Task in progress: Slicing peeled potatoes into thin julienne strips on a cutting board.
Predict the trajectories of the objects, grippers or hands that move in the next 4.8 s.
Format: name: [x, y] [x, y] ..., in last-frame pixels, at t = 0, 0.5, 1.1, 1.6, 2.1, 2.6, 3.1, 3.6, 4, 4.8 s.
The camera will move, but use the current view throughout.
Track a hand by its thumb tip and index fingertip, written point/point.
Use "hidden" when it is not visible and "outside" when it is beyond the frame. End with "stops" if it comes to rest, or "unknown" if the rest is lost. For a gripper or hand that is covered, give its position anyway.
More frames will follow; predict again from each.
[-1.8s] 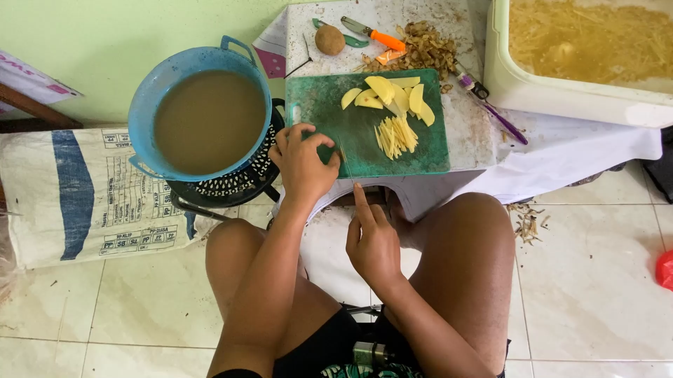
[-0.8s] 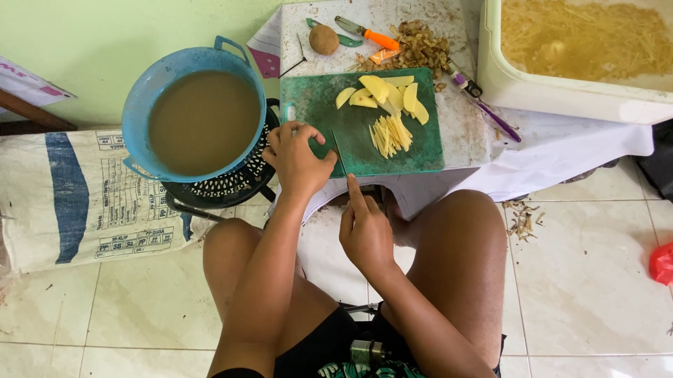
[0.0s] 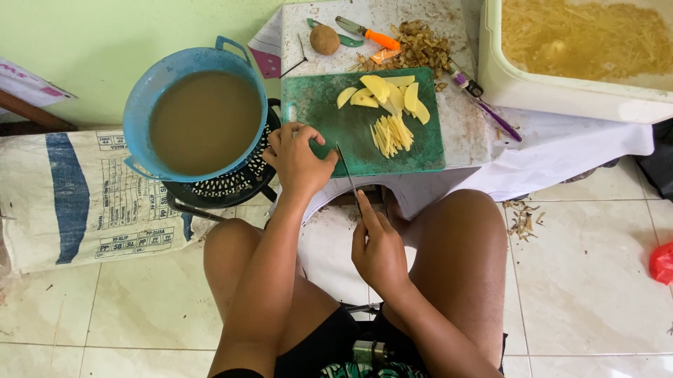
black-handled kitchen knife: [354, 189] [353, 189] [354, 185] [344, 188] [383, 175] [396, 169] [389, 170] [387, 172] [376, 175] [362, 178]
peeled potato slice: [346, 97] [346, 97] [346, 97] [346, 97] [346, 97] [346, 97] [347, 88] [336, 87] [325, 125] [335, 143]
few thin potato strips: hidden hidden hidden [338, 155] [376, 139] [376, 132] hidden hidden hidden hidden
left hand: [331, 152]/[320, 148] [331, 153]/[322, 150] [329, 153]/[322, 150] [315, 147]/[311, 142] [318, 142]/[315, 136] [337, 112]/[331, 105] [339, 96]/[336, 91] [320, 87]/[320, 94] [318, 116]/[305, 128] [336, 151]/[334, 151]
right hand: [365, 224]/[360, 192] [365, 224]/[359, 191] [364, 215]/[360, 184] [356, 218]/[348, 189] [391, 204]/[388, 174] [401, 199]/[401, 168] [397, 203]/[394, 172] [397, 204]/[395, 173] [388, 201]/[383, 172] [370, 205]/[367, 176]

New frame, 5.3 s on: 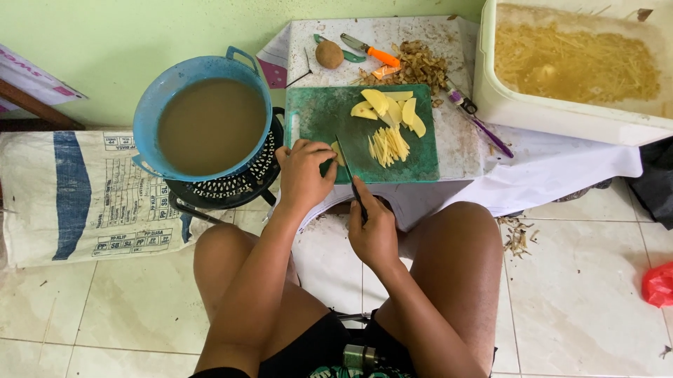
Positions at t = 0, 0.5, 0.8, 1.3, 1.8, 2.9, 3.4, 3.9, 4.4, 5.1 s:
black-handled kitchen knife: [352, 181] [352, 184] [351, 183] [350, 181] [350, 182] [347, 170] [348, 167] [354, 180] stops
right hand: [358, 206]/[355, 177] [361, 210]/[357, 182] [357, 209]/[354, 182] [357, 211]/[352, 182] [355, 210]/[351, 182] [351, 194]/[349, 167] [353, 192]/[350, 168] [362, 205]/[357, 180] [357, 205]/[354, 177] [356, 206]/[354, 179]

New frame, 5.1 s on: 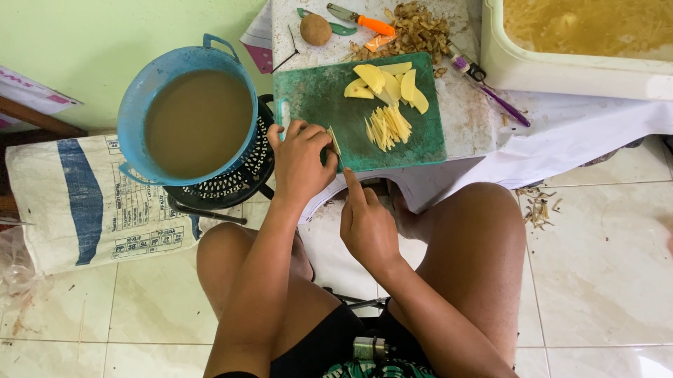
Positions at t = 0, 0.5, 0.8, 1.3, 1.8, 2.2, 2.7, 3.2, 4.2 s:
black-handled kitchen knife: [345, 170] [343, 170] [342, 170] [336, 158] [343, 171] [340, 164] [340, 164] [341, 167] [341, 176]
right hand: [353, 199]/[348, 170] [352, 201]/[346, 171] [351, 201]/[345, 171] [343, 187]/[338, 158] [351, 203]/[345, 174] [347, 193]/[343, 164] [348, 193]/[342, 165] [347, 196]/[343, 170] [350, 206]/[344, 178]

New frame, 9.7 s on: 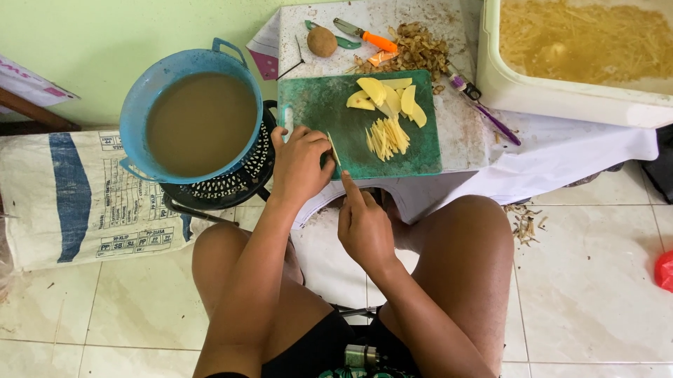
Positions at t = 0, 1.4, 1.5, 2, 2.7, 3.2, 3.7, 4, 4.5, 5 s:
right hand: [351, 202]/[345, 175] [349, 203]/[344, 174] [348, 198]/[343, 169] [354, 202]/[348, 174] [363, 200]/[359, 172] [351, 207]/[346, 179] [349, 205]/[345, 177] [349, 201]/[343, 172] stops

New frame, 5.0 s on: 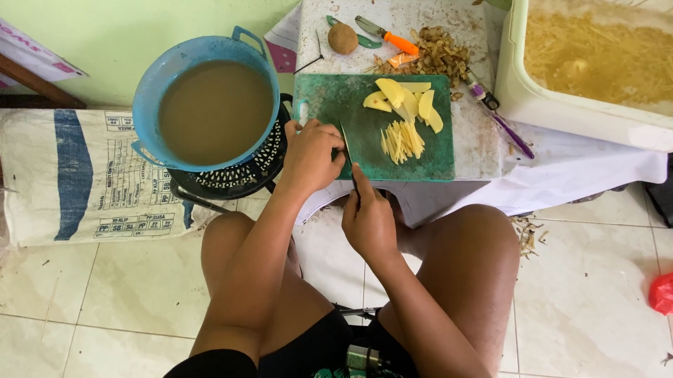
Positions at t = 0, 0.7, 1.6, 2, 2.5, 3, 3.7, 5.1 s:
black-handled kitchen knife: [352, 166] [358, 172] [378, 176] [396, 168] [398, 165] [399, 169] [387, 167] [355, 177]
left hand: [340, 153]/[341, 155] [344, 155]/[346, 153] [343, 156]/[345, 157] [353, 155]/[359, 142] [371, 164]/[388, 141] [374, 167]/[391, 140] [349, 154]/[359, 130] [341, 148]/[340, 151]
right hand: [357, 195]/[355, 165] [364, 207]/[361, 177] [385, 206]/[382, 176] [401, 199]/[398, 171] [401, 197]/[399, 168] [398, 194]/[396, 168] [390, 197]/[392, 168] [361, 206]/[358, 176]

